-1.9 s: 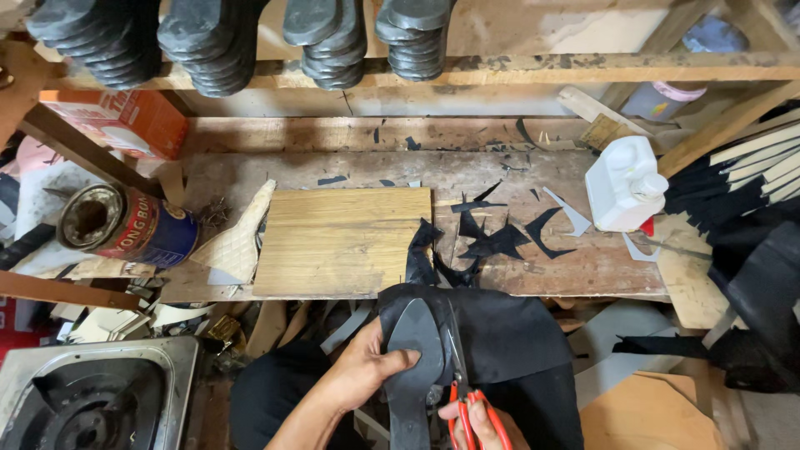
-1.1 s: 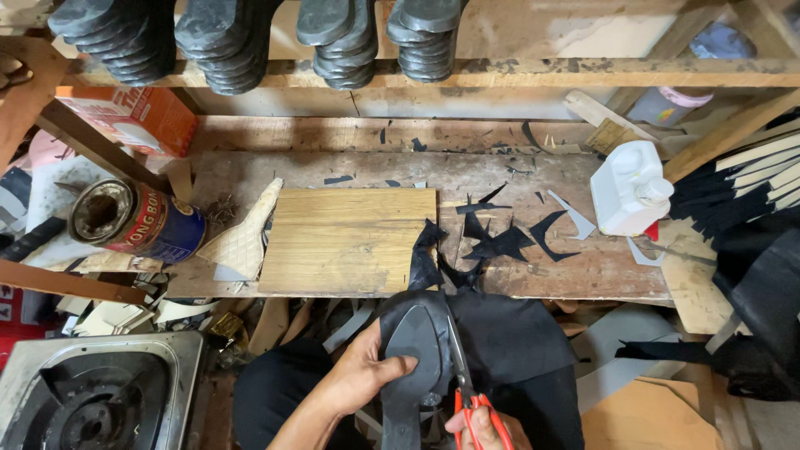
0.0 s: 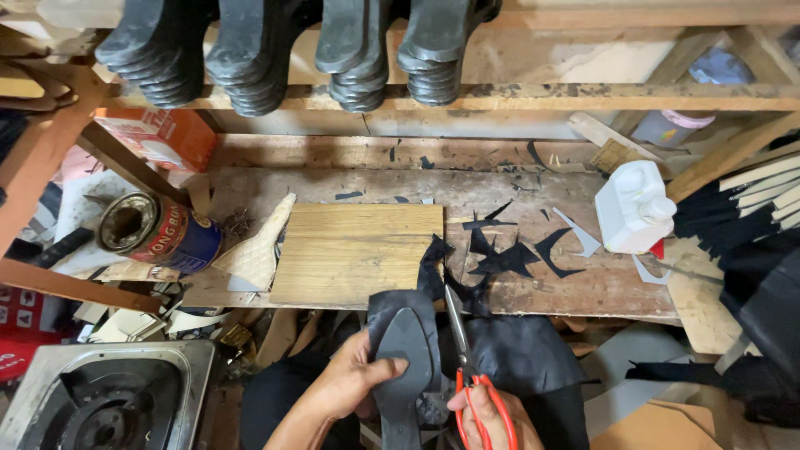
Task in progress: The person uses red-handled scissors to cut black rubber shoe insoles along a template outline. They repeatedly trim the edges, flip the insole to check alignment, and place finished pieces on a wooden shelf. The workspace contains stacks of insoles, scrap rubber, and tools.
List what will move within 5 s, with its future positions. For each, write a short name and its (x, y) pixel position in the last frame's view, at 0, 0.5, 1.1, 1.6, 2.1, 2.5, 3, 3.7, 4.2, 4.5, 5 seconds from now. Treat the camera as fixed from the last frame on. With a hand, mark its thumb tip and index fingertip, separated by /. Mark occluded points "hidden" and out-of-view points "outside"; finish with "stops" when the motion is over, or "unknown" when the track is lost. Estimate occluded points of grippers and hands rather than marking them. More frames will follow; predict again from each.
red-handled scissors: (466, 369) (459, 361) (462, 365) (467, 363) (469, 365) (478, 378) (494, 396) (488, 338) (535, 305) (492, 349) (468, 374)
black insole with fabric-covered toe: (402, 378) (402, 342) (404, 349) (408, 359) (400, 365) (385, 363) (374, 372) (439, 399) (405, 322) (355, 278) (372, 284)
left hand: (402, 363)/(410, 327) (402, 323)/(406, 293) (407, 330)/(415, 305) (412, 346)/(424, 319) (411, 354)/(425, 324) (397, 357)/(412, 328) (379, 370)/(406, 323) (425, 413)/(450, 363) (421, 393)/(418, 326) (371, 306)/(369, 282) (388, 315)/(389, 291)
right hand: (480, 392)/(458, 408) (462, 394)/(452, 382) (467, 396)/(458, 399) (475, 383)/(457, 394) (480, 384)/(459, 395) (489, 409)/(483, 418) (525, 422)/(512, 429) (485, 400)/(470, 362) (488, 347)/(489, 316) (485, 368)/(490, 344) (475, 403)/(460, 388)

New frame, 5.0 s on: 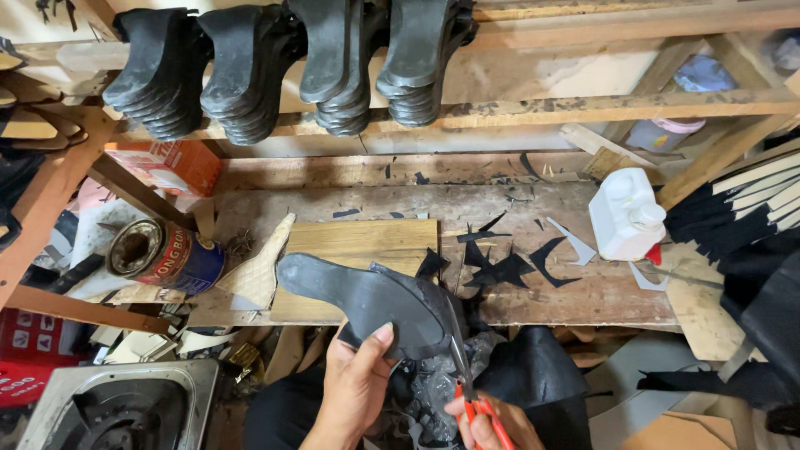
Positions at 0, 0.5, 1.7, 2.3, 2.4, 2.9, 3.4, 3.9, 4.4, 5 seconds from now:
red-handled scissors: (468, 387) (472, 391) (480, 387) (494, 374) (499, 364) (501, 335) (506, 282) (511, 274) stops
black insole with fabric-covered toe: (369, 300) (373, 304) (397, 313) (395, 312) (398, 311) (412, 306) (431, 330) (456, 359) (453, 363) (464, 384)
left hand: (385, 330)/(386, 306) (386, 335)/(388, 310) (408, 353)/(414, 329) (407, 355)/(414, 326) (411, 356)/(417, 327) (427, 364)/(437, 339) (410, 359)/(427, 337) (401, 342)/(393, 295) (438, 362)/(438, 343) (433, 375)/(442, 382)
right hand: (476, 417)/(462, 402) (487, 424)/(466, 423) (494, 414)/(479, 416) (509, 404)/(494, 409) (513, 387)/(498, 397) (509, 351)/(500, 365) (509, 299)/(529, 285) (468, 374)/(472, 351) (468, 365)/(465, 356) (482, 383)/(486, 394)

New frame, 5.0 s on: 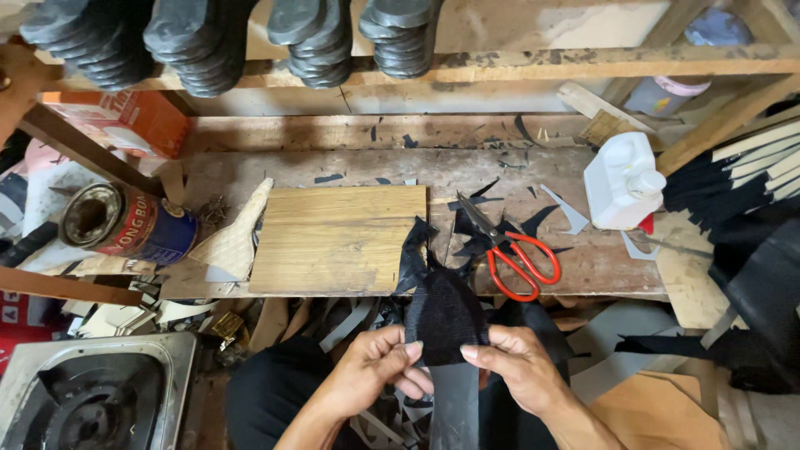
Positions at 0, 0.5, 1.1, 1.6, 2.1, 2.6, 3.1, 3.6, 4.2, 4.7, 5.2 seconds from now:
black insole with fabric-covered toe: (450, 352) (454, 394) (451, 395) (437, 366) (442, 364) (445, 363) (442, 362) (431, 348) (437, 314) (438, 313) (428, 300)
left hand: (420, 345)/(428, 352) (444, 389)/(447, 378) (440, 379)/(448, 369) (426, 341)/(432, 337) (430, 346)/(436, 339) (435, 351)/(438, 330) (423, 353)/(421, 314) (413, 349)/(426, 313) (417, 345)/(418, 307) (416, 344)/(419, 318) (408, 327)/(407, 303)
right hand: (468, 351)/(472, 361) (451, 353)/(454, 345) (464, 337)/(467, 334) (477, 384)/(463, 364) (475, 355)/(477, 351) (476, 344)/(473, 348) (463, 381)/(459, 336) (467, 326)/(463, 298) (458, 342)/(461, 330) (499, 307)/(504, 285) (538, 288)/(532, 260)

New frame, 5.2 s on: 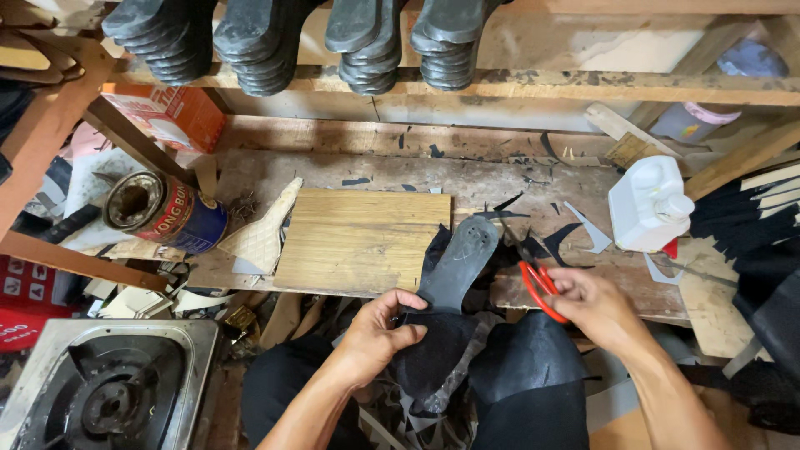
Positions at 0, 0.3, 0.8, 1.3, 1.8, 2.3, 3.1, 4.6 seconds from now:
red-handled scissors: (530, 267) (558, 365) (533, 377) (531, 379) (521, 378) stops
black insole with fabric-covered toe: (445, 307) (439, 301) (446, 307) (447, 310) (453, 317) (455, 316) (461, 320) (465, 322)
left hand: (424, 333)/(424, 309) (417, 330)/(418, 306) (423, 335)/(426, 308) (424, 339)/(428, 306) (434, 344)/(438, 311) (434, 341)/(439, 306) (441, 348)/(448, 314) (442, 348)/(448, 311)
right hand: (554, 305)/(549, 277) (544, 384)/(544, 359) (525, 421)/(536, 361) (526, 426)/(538, 364) (518, 420)/(535, 360) (514, 419)/(536, 361) (520, 413)/(537, 359) (522, 413)/(532, 360)

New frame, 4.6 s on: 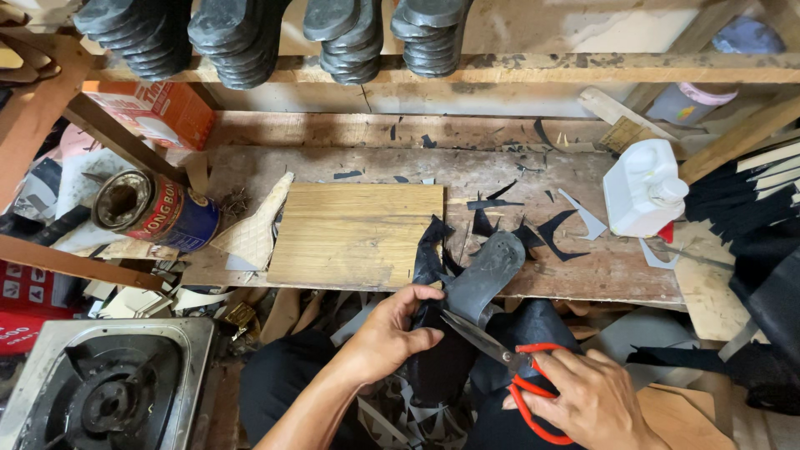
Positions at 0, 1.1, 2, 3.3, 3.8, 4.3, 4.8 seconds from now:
red-handled scissors: (515, 364) (514, 363) (503, 352) (530, 249) stops
black insole with fabric-covered toe: (460, 312) (465, 318) (472, 317) (454, 287) (468, 317) (453, 318) (451, 321)
left hand: (438, 339)/(443, 302) (436, 343)/(441, 284) (446, 347)/(437, 273) (446, 320)/(435, 290) (439, 325)/(438, 332) (426, 322)/(424, 330) (419, 325)/(414, 338)
right hand: (520, 401)/(528, 348) (516, 400)/(528, 348) (501, 391)/(517, 341) (473, 303)/(471, 290) (472, 334)/(469, 329) (483, 335)/(480, 330) (486, 336)/(482, 334)

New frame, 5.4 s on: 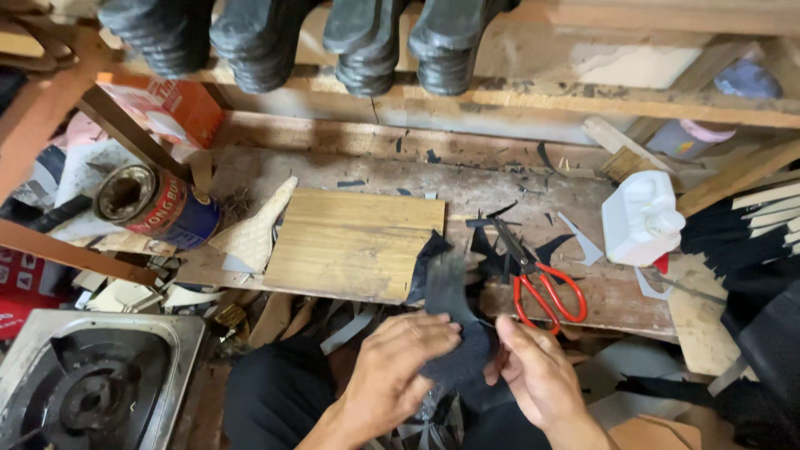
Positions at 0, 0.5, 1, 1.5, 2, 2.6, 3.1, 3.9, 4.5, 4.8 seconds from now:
black insole with fabric-covered toe: (455, 331) (449, 332) (423, 313) (489, 230) (460, 180) stops
bunch of black fabric scraps: (460, 260) (460, 260) (460, 260) (460, 260) (460, 260) (460, 260) (451, 282) hidden hidden hidden
left hand: (444, 364)/(451, 342) (449, 336)/(458, 331) (413, 302)/(426, 301) (376, 223)/(373, 215) (360, 224)/(362, 221) (357, 224)/(358, 223) (358, 224)/(358, 223) (357, 225)/(358, 223) (363, 227)/(365, 225) (370, 153)/(368, 149)
right hand: (502, 329)/(486, 334) (469, 321)/(479, 302) (458, 360)/(460, 319) (510, 296)/(513, 264) (465, 199)/(475, 183) (432, 311)/(431, 299) (489, 286)/(476, 279) (445, 328)/(450, 299) (450, 305)/(461, 276) (442, 272)/(436, 254)

